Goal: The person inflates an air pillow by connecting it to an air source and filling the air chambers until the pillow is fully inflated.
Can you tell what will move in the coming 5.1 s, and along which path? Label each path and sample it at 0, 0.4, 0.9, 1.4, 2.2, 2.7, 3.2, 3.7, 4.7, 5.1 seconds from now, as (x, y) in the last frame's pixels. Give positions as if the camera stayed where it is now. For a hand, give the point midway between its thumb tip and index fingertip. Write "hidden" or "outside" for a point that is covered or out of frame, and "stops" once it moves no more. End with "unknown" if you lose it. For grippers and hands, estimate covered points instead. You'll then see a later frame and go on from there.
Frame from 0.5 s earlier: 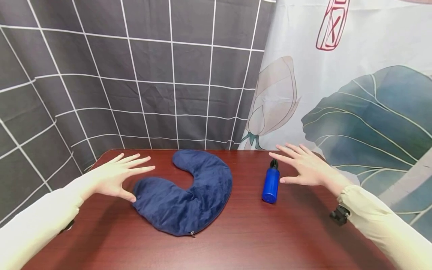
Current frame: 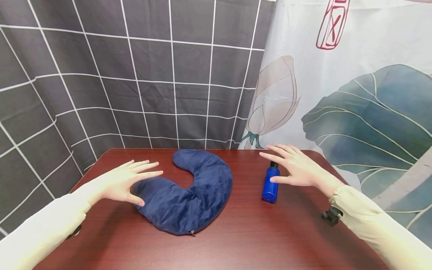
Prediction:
navy U-shaped inflatable neck pillow: (200, 199) (200, 199) (200, 199) (200, 199) (200, 197) (202, 194) (203, 191) stops
left hand: (155, 190) (160, 195) (169, 206) (179, 214) (184, 221) (188, 215) (193, 209) (193, 210) stops
right hand: (269, 168) (259, 171) (249, 178) (244, 184) (232, 199) (227, 204) (225, 213) (215, 224) (204, 223) (204, 219)

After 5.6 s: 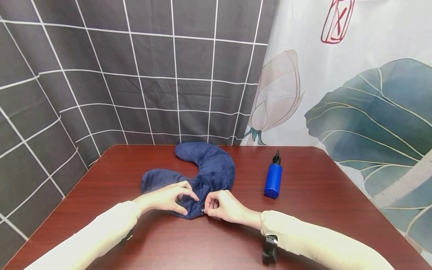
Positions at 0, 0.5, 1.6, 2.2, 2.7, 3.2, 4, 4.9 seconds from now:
left hand: (195, 208) (195, 209) (195, 209) (195, 209) (206, 208) (210, 213) (209, 214) (200, 220)
right hand: (208, 212) (214, 213) (230, 204) (235, 198) (233, 198) (233, 198) (233, 196) (236, 192)

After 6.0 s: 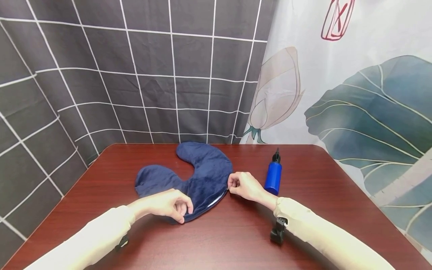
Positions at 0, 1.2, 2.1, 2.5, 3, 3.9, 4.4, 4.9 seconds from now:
right hand: (233, 189) (236, 181) (237, 172) (237, 171) (237, 174) (230, 180) (222, 179) (223, 183)

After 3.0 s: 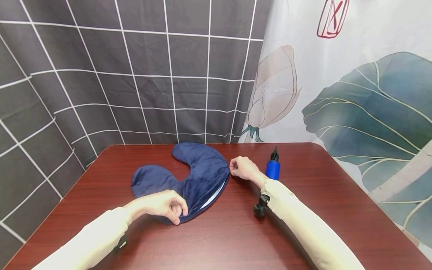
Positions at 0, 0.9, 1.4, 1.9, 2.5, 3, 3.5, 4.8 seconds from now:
right hand: (236, 173) (228, 179) (221, 179) (221, 182) stops

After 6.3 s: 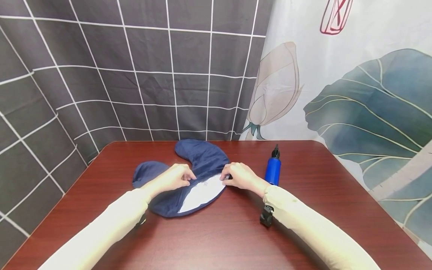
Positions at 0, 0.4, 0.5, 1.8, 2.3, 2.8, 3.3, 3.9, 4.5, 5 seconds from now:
right hand: (224, 183) (224, 183) (224, 183) (208, 185) (209, 184) (211, 185) stops

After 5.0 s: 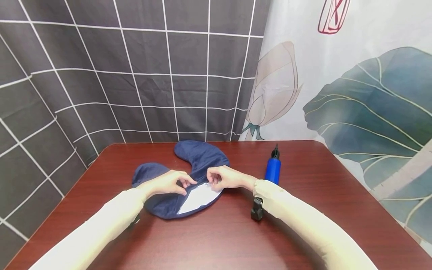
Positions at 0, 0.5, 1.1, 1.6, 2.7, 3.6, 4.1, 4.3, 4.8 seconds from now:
left hand: (193, 189) (193, 189) (193, 189) (193, 189) (209, 185) stops
right hand: (214, 187) (213, 187) (214, 187) (216, 190) (216, 189) (217, 190) (219, 190) (221, 188) (244, 166)

